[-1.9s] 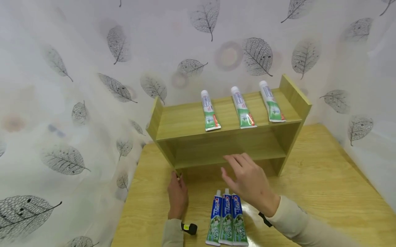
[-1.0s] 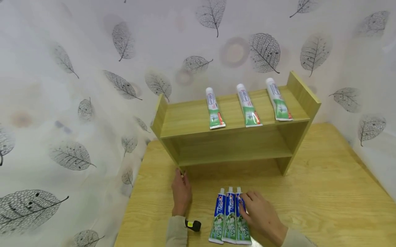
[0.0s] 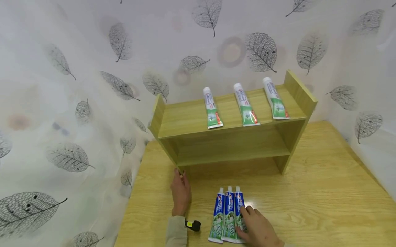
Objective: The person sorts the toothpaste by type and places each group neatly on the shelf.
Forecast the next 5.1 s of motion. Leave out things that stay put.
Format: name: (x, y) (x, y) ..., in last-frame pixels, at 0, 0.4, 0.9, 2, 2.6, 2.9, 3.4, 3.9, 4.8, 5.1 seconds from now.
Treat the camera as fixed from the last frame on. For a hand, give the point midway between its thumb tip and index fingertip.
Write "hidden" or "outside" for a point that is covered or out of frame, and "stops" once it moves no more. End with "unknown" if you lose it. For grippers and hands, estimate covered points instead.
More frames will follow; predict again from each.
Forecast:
blue and green toothpaste tube: (240, 215) (240, 214) (241, 214) (242, 214) (242, 214) (242, 213) (248, 200) (256, 186) (267, 144) (267, 138)
right hand: (237, 222) (241, 222) (241, 222) (245, 223) (244, 223) (246, 223) (253, 213) (261, 199) (270, 152) (270, 145)

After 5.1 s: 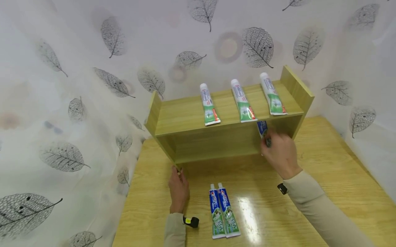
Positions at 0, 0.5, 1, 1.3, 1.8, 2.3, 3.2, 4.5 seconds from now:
right hand: (266, 141) (268, 138) (264, 139) (260, 146) (249, 167) (241, 185) (228, 207) (227, 217)

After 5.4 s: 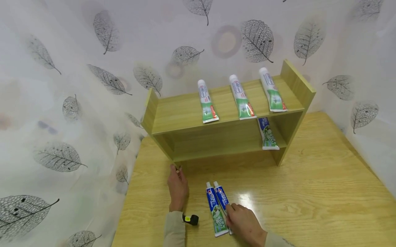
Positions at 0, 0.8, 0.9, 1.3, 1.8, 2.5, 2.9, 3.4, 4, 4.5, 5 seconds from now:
blue and green toothpaste tube: (225, 207) (234, 198) (234, 198) (236, 192) (244, 166) (245, 144) (242, 137) stops
right hand: (229, 216) (237, 209) (237, 209) (241, 205) (249, 178) (248, 153) (243, 145) (240, 141) (241, 141) (233, 158) (219, 185)

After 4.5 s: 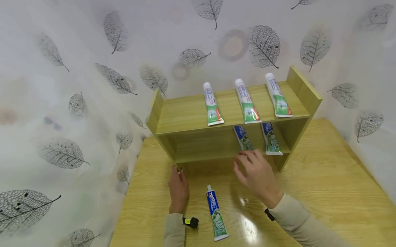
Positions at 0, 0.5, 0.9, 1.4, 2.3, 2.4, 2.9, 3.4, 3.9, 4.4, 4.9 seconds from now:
blue and green toothpaste tube: (215, 213) (215, 213) (215, 213) (215, 213) (215, 212) (215, 213) (215, 212) (215, 213) (215, 213) (217, 209) (216, 201)
right hand: (236, 161) (221, 188) (219, 198) (218, 207) (214, 220) (213, 220) (212, 219) (216, 220) (218, 223) (220, 220) (219, 212)

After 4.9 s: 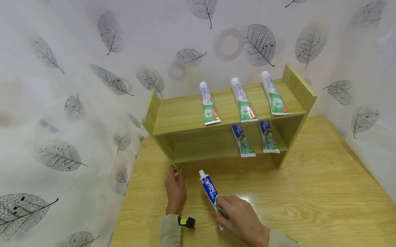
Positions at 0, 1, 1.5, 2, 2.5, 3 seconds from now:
blue and green toothpaste tube: (215, 200) (216, 147) (214, 141) stops
right hand: (218, 211) (218, 158) (213, 146) stops

